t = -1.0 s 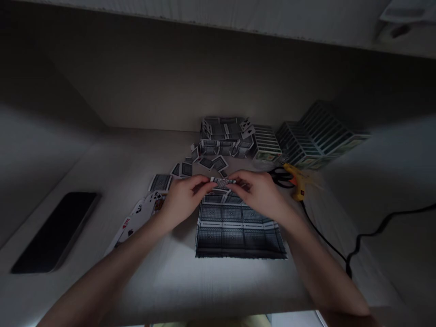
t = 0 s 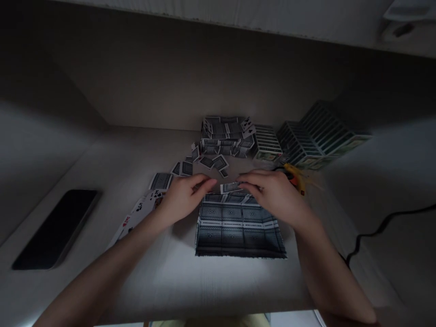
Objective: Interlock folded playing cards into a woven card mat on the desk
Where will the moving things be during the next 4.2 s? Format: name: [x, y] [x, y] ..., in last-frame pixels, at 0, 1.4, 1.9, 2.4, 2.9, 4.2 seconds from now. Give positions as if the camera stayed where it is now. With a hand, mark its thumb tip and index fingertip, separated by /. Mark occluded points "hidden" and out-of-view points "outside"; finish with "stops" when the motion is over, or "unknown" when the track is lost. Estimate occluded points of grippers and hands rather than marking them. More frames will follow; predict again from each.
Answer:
small folded playing card: [230, 187] [224, 190] [214, 190] [216, 192] [211, 196] [216, 190]
left hand: [214, 184]/[213, 188] [211, 181]/[210, 191] [206, 186]/[211, 189] [212, 195]/[216, 193] [201, 204]/[193, 208] [206, 193]/[203, 198]
right hand: [244, 186]/[234, 184] [238, 189]/[228, 188] [226, 192]/[217, 190] [223, 193]/[216, 191] [222, 195]/[215, 193] [225, 193]/[221, 191]

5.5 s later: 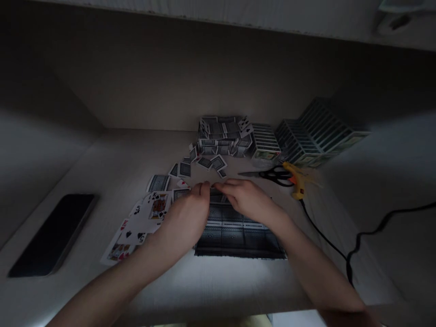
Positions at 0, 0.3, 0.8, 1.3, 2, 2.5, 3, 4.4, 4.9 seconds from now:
left hand: [202, 202]/[207, 188] [201, 203]/[204, 186] [204, 194]/[208, 193] [202, 194]/[207, 194] [200, 197]/[210, 196] [201, 198]/[208, 195] [207, 199]/[214, 186] [218, 191]/[226, 189] [212, 193]/[220, 196]
right hand: [226, 193]/[211, 188] [226, 194]/[212, 188] [228, 194]/[212, 188] [225, 190]/[214, 189] [224, 192]/[215, 192] [226, 192]/[212, 190] [233, 194]/[230, 196] [230, 191]/[232, 198] [231, 192]/[231, 200]

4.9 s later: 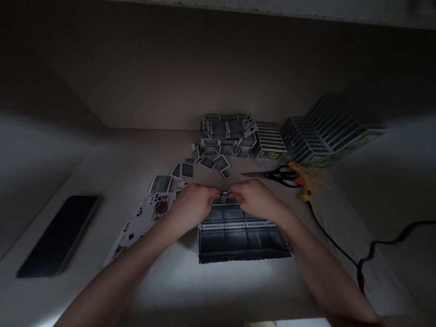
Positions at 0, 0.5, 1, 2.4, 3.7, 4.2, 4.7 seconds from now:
woven playing-card tray: [243, 229] [227, 242] [227, 236] [208, 234] [206, 240] [209, 241] [210, 240]
left hand: [215, 196]/[223, 198] [205, 200]/[212, 204] [201, 184]/[228, 183] [209, 185]/[214, 168] [206, 182]/[216, 171] [208, 201]/[217, 173] [214, 202]/[217, 173]
right hand: [234, 195]/[234, 202] [232, 199]/[225, 198] [227, 189]/[217, 166] [217, 191]/[221, 169] [217, 195]/[222, 171] [217, 195]/[221, 171] [219, 193]/[222, 175]

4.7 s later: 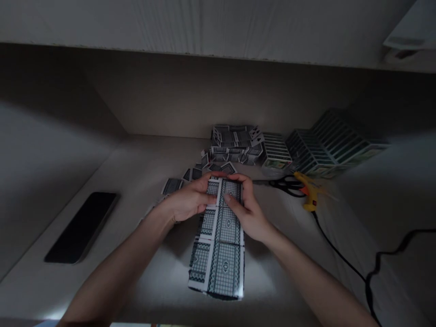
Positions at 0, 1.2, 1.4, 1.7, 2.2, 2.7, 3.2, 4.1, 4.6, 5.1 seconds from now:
woven playing-card tray: [219, 237] [221, 239] [220, 237] [220, 237] [223, 239] [226, 241] [235, 244] [243, 230] [243, 236] [242, 236]
left hand: [223, 203]/[227, 177] [224, 198]/[226, 176] [222, 196]/[226, 177] [226, 189]/[226, 181] [227, 192]/[225, 181] [210, 229]/[227, 180] [207, 195]/[216, 189] [218, 200]/[213, 203] [216, 199]/[216, 206] [218, 199]/[219, 202]
right hand: [228, 195]/[231, 179] [228, 195]/[229, 180] [228, 195]/[228, 180] [226, 195]/[226, 178] [227, 194]/[228, 177] [239, 195]/[234, 180] [243, 210]/[227, 189] [251, 202]/[245, 207] [236, 199]/[220, 194] [236, 200]/[220, 196]

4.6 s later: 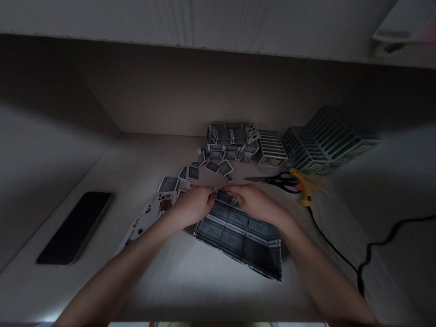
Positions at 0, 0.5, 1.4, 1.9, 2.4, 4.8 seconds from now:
woven playing-card tray: [240, 233] [239, 232] [239, 226] [239, 222] [238, 218] [235, 226]
left hand: [212, 196]/[213, 204] [214, 197]/[216, 200] [226, 189]/[231, 190] [222, 187]/[229, 185] [218, 183]/[223, 185] [213, 191]/[216, 200]
right hand: [232, 196]/[217, 192] [232, 197]/[217, 194] [248, 200]/[251, 208] [238, 186]/[234, 192] [276, 170]/[265, 176] unknown

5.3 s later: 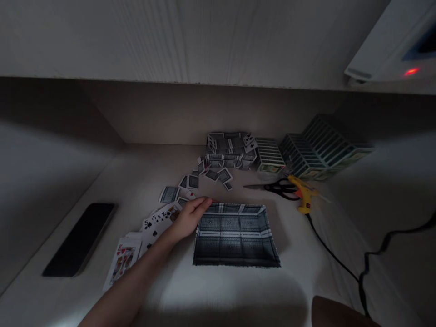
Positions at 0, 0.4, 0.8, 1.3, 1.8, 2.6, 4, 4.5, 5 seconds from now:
left hand: [212, 200]/[219, 204] [213, 213]/[218, 198] [212, 211]/[218, 203] [213, 201]/[222, 204] [204, 220]/[215, 203] [209, 200]/[216, 195] unknown

